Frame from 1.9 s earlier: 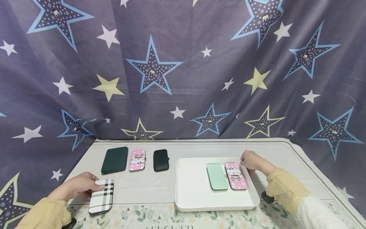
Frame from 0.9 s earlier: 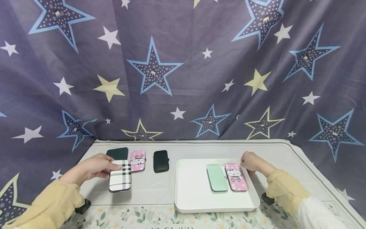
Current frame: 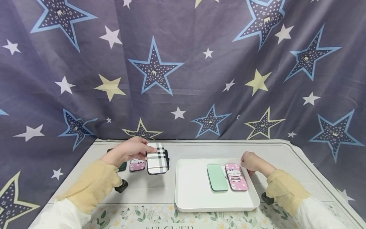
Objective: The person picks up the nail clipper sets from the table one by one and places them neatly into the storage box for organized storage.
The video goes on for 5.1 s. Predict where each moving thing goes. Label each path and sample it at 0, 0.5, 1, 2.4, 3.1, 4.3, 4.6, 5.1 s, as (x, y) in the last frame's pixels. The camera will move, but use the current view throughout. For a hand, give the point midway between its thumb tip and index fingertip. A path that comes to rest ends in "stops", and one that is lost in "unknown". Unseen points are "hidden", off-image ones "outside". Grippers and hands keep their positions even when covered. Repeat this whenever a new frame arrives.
white plaid nail clipper case: (157, 158) (178, 158) (190, 163) (199, 177) stops
left hand: (149, 149) (172, 150) (184, 154) (192, 169) (192, 168) (193, 162) (195, 152) (183, 136)

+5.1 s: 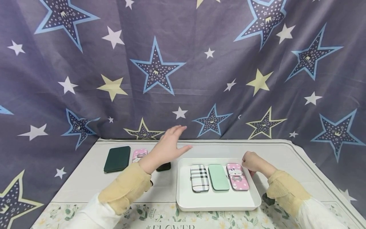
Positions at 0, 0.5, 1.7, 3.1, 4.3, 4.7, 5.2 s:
black nail clipper case: (164, 166) (164, 166) (164, 166) (164, 159) (164, 158) (165, 154) (167, 144)
left hand: (184, 135) (171, 133) (162, 150) (161, 151) (158, 152) (159, 148) (161, 138)

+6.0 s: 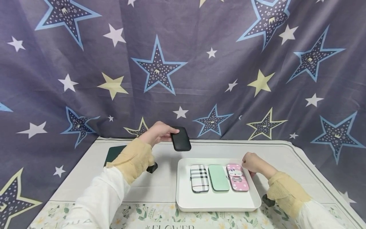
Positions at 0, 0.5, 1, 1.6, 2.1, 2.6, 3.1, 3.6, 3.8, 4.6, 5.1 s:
black nail clipper case: (181, 139) (196, 147) (211, 159) (232, 170) (236, 174) (239, 176) stops
left hand: (173, 131) (190, 138) (205, 149) (223, 159) (226, 164) (228, 165) (229, 166) (228, 167) (227, 165) (233, 169) (239, 170)

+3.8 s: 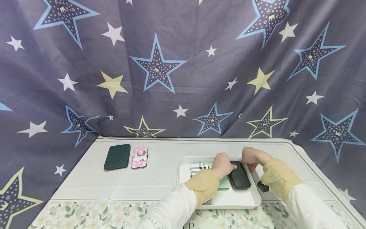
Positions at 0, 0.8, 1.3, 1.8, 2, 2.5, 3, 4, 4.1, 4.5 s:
left hand: (227, 164) (233, 167) (239, 168) (242, 173) (233, 169) unknown

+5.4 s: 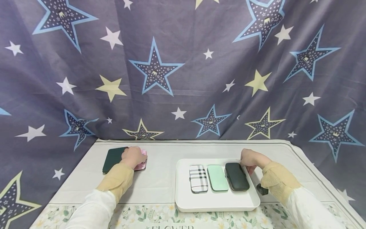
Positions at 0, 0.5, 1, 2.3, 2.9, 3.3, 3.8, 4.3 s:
pink cartoon nail clipper case: (141, 160) (141, 161) (142, 160) (146, 156) (156, 149) (165, 145) (178, 146) (190, 148)
left hand: (138, 156) (139, 155) (140, 155) (140, 152) (151, 145) (160, 141) (172, 141) (183, 141)

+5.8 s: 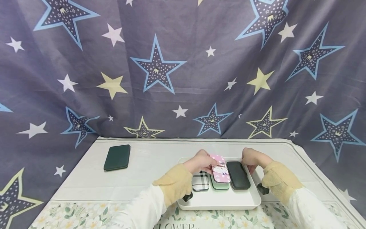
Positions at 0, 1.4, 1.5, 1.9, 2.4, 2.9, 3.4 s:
left hand: (211, 163) (211, 167) (211, 167) (210, 166) (209, 166) (210, 165) (215, 156)

